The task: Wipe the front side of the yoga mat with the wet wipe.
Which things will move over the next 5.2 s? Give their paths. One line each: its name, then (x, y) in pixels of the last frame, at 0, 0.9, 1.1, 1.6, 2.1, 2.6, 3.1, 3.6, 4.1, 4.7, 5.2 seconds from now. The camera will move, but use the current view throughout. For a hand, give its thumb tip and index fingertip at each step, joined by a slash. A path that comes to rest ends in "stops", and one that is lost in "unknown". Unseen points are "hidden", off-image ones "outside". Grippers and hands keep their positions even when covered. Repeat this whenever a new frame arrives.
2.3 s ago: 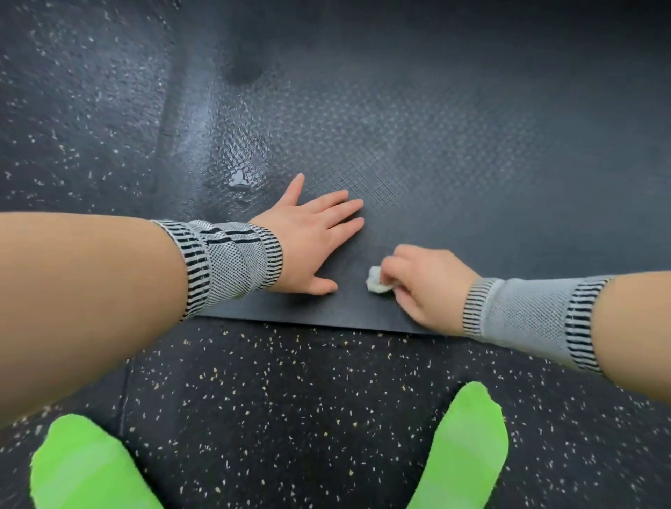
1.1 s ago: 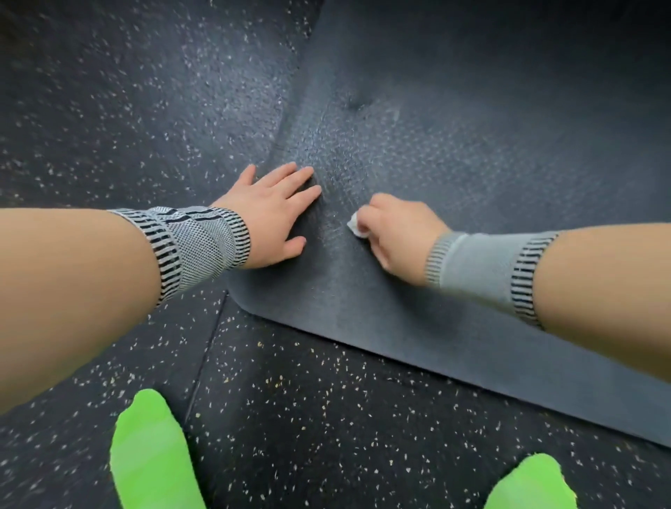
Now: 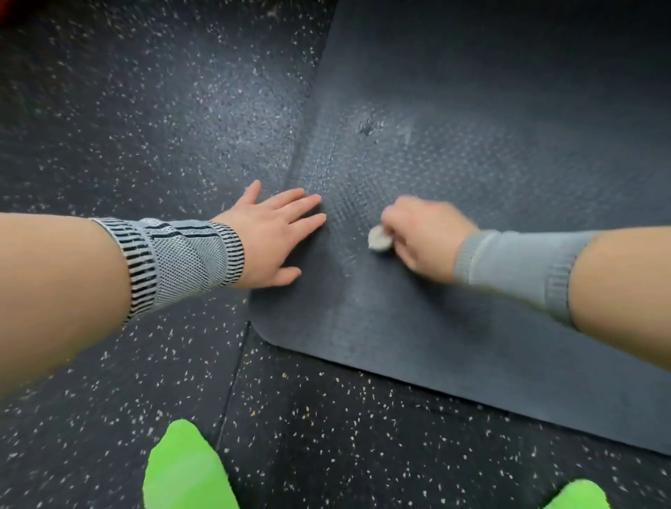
crumpled white wet wipe: (380, 239) (341, 256) (314, 300) (282, 329) (273, 332) (258, 297) (284, 272) (366, 218) (405, 205) (348, 274) (333, 246)
left hand: (301, 269)/(323, 207) (266, 300)/(284, 222) (263, 299)/(280, 219) (256, 305)/(274, 223) (254, 304)/(269, 222) (242, 300)/(256, 225) (247, 285)/(264, 217) (281, 288)/(299, 219) (296, 272)/(313, 213) (286, 243)/(294, 187) (278, 248)/(287, 193)
right hand: (395, 234)/(388, 227) (356, 253)/(347, 243) (332, 308)/(315, 300) (301, 341)/(283, 335) (292, 331)/(272, 324) (271, 286)/(254, 279) (301, 266)/(288, 264) (381, 218)/(371, 208) (420, 211)/(414, 199) (362, 279)/(347, 272) (345, 239)/(339, 232)

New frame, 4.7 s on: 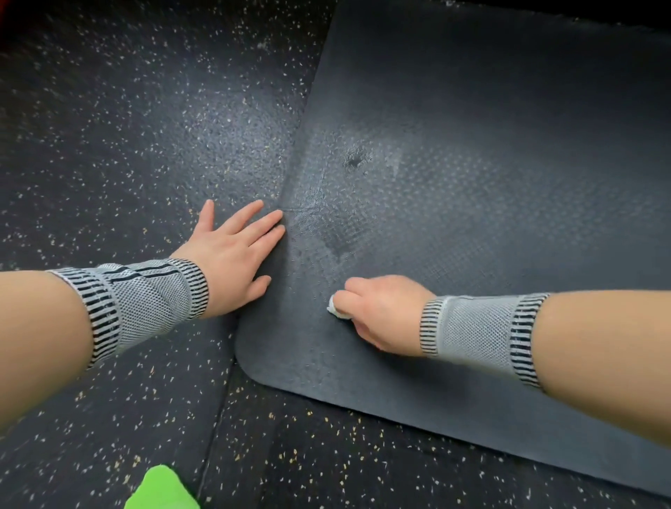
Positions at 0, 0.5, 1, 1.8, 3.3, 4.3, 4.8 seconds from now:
crumpled white wet wipe: (337, 307) (321, 279) (303, 214) (338, 180) (297, 252) (417, 142) (392, 139)
left hand: (274, 275)/(282, 217) (265, 280)/(275, 223) (266, 283)/(272, 222) (284, 270)/(291, 210) (244, 242)/(264, 201) (310, 204)/(316, 160) (311, 207)/(315, 163)
right hand: (350, 313)/(336, 305) (333, 272)/(327, 264) (311, 206)/(313, 198) (352, 177)/(346, 168) (313, 248)/(312, 251) (433, 133)/(424, 129) (404, 127)/(398, 122)

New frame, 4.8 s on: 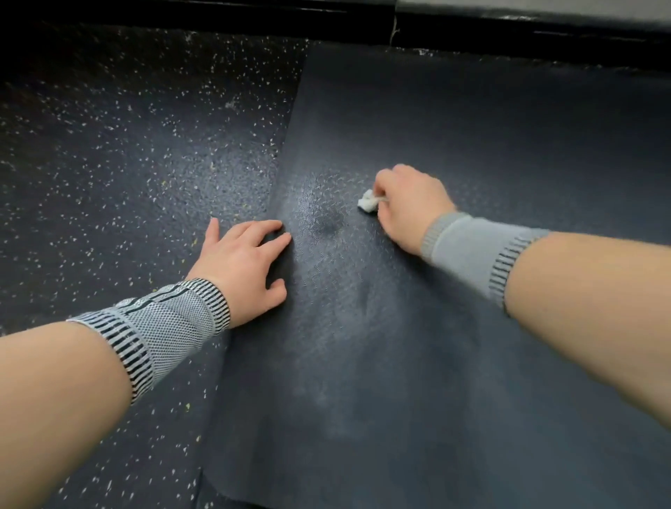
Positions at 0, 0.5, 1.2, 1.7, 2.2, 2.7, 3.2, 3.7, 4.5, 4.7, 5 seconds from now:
crumpled white wet wipe: (369, 202) (331, 209) (267, 230) (304, 161) (338, 177) (340, 240) (293, 247) (278, 191) (361, 119) (337, 183) (391, 99)
left hand: (285, 280)/(289, 228) (261, 262)/(274, 225) (223, 259)/(241, 203) (265, 253)/(257, 196) (290, 233)/(296, 193) (301, 231)/(307, 191) (259, 216)/(279, 172) (254, 218)/(260, 162) (322, 193)/(302, 153) (332, 200)/(305, 155) (332, 199)/(304, 163)
right hand: (380, 189)/(375, 183) (346, 210)/(341, 202) (275, 217)/(276, 214) (312, 150)/(310, 144) (351, 178)/(346, 171) (352, 244)/(350, 244) (307, 255)/(305, 246) (283, 182)/(281, 178) (374, 116)/(371, 113) (350, 186)/(347, 182) (402, 92)/(402, 92)

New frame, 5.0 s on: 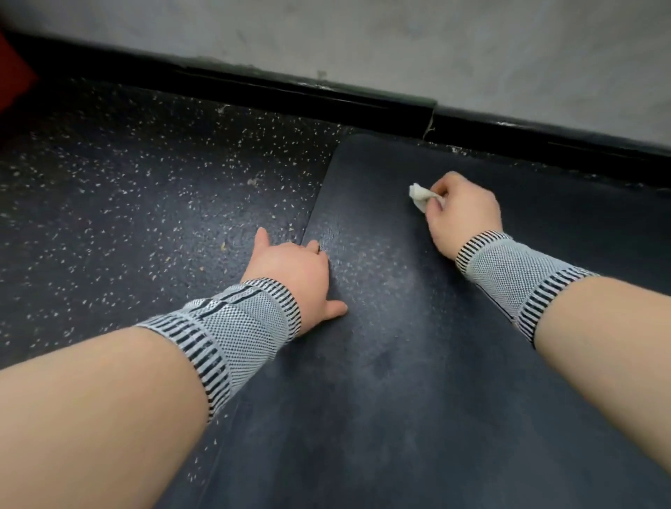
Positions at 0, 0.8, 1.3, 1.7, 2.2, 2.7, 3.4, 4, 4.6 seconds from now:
crumpled white wet wipe: (421, 196) (372, 143) (345, 157) (393, 269) (359, 317) (302, 305) (410, 303) (254, 393) outside
left hand: (350, 301)/(322, 251) (349, 305)/(325, 243) (346, 304)/(323, 243) (345, 304)/(319, 242) (335, 295)/(314, 247) (274, 333)/(279, 283) (216, 422)/(243, 359) outside/(200, 441) outside/(196, 505)
right hand: (435, 192)/(434, 191) (376, 146)/(381, 138) (351, 156)/(352, 150) (400, 252)/(387, 259) (375, 325)/(359, 320) (305, 312)/(293, 315) (423, 338)/(415, 321) (244, 456)/(237, 442) outside

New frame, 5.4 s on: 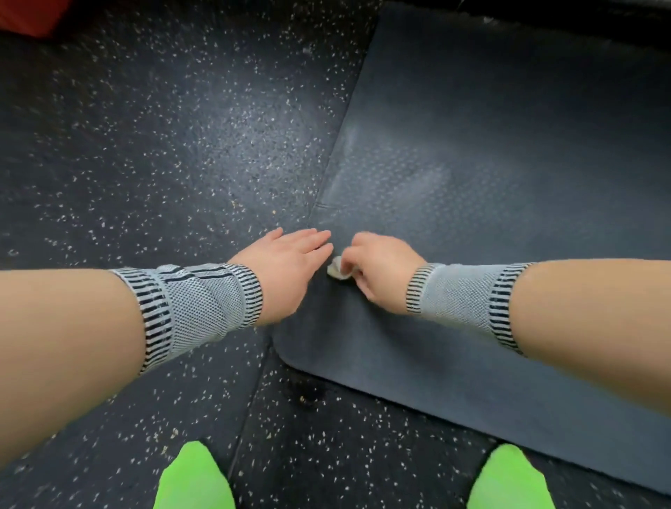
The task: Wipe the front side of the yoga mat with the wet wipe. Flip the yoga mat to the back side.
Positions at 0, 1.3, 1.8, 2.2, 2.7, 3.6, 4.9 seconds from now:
crumpled white wet wipe: (338, 269) outside outside stops
dark gray yoga mat: (535, 226) (535, 226) (535, 226) (535, 226) outside outside outside

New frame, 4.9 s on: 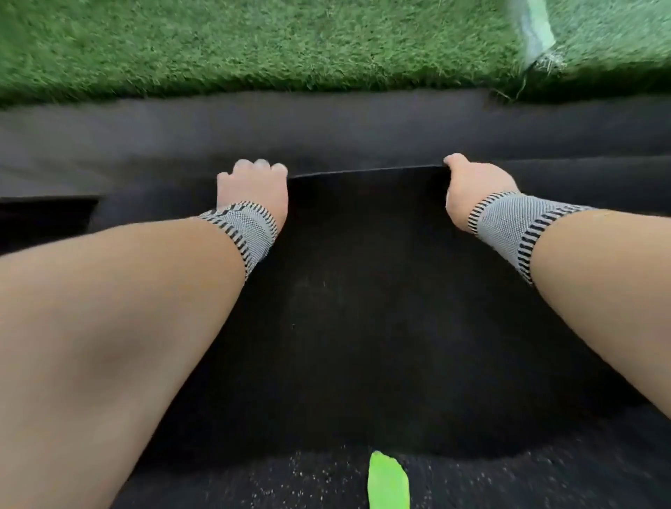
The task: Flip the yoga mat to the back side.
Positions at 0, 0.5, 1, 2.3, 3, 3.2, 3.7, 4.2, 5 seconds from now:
dark gray yoga mat: (362, 310) (368, 319) (368, 319) (410, 303) (407, 313) (403, 314) (354, 254) (354, 254) (250, 371)
left hand: (271, 189)/(275, 175) (338, 312)/(341, 270) (370, 391)/(381, 348) (454, 408)/(454, 369) (454, 426)/(455, 385) (453, 425)/(455, 385) (386, 410)/(390, 371) (214, 436)/(196, 412) (157, 489)/(154, 482)
right hand: (456, 194)/(453, 162) (410, 303)/(402, 269) (433, 408)/(429, 369) (513, 435)/(508, 421) (520, 452)/(521, 453) (522, 461)/(523, 462) (423, 423)/(410, 395) (266, 444)/(249, 423) (227, 466)/(219, 446)

